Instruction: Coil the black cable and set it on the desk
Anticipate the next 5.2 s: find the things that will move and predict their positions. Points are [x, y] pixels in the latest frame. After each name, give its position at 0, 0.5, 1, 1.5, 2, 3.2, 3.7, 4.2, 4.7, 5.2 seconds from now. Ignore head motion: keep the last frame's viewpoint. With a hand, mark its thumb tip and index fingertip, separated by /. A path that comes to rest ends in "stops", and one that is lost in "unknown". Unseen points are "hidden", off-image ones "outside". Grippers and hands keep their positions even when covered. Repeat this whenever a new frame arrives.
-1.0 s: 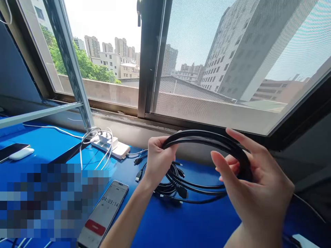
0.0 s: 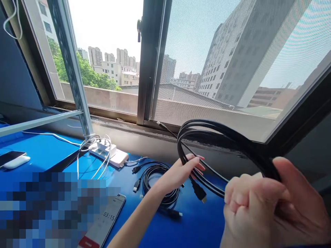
black cable coil: [228, 160] [189, 143] [197, 156] [199, 158] [198, 160] [197, 166] [195, 166] [191, 157] [188, 152] [183, 157]
left hand: [199, 157]/[204, 165] [166, 129]/[169, 138] [179, 141]/[177, 145] [175, 133]/[174, 151] [183, 135]/[168, 156] [194, 145]/[181, 156] [187, 141]/[178, 158] [186, 140]/[168, 156] [167, 131]/[157, 154] [167, 130]/[156, 152]

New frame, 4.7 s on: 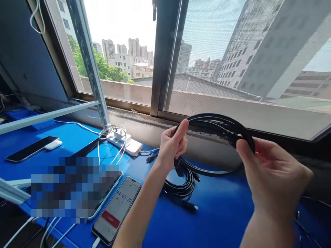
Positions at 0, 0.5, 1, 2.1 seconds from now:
black cable coil: [213, 143] [206, 149] [183, 150] [176, 172]
left hand: [190, 117]/[175, 144] [187, 118]/[173, 143] [177, 129]/[163, 143] [161, 164]/[159, 158]

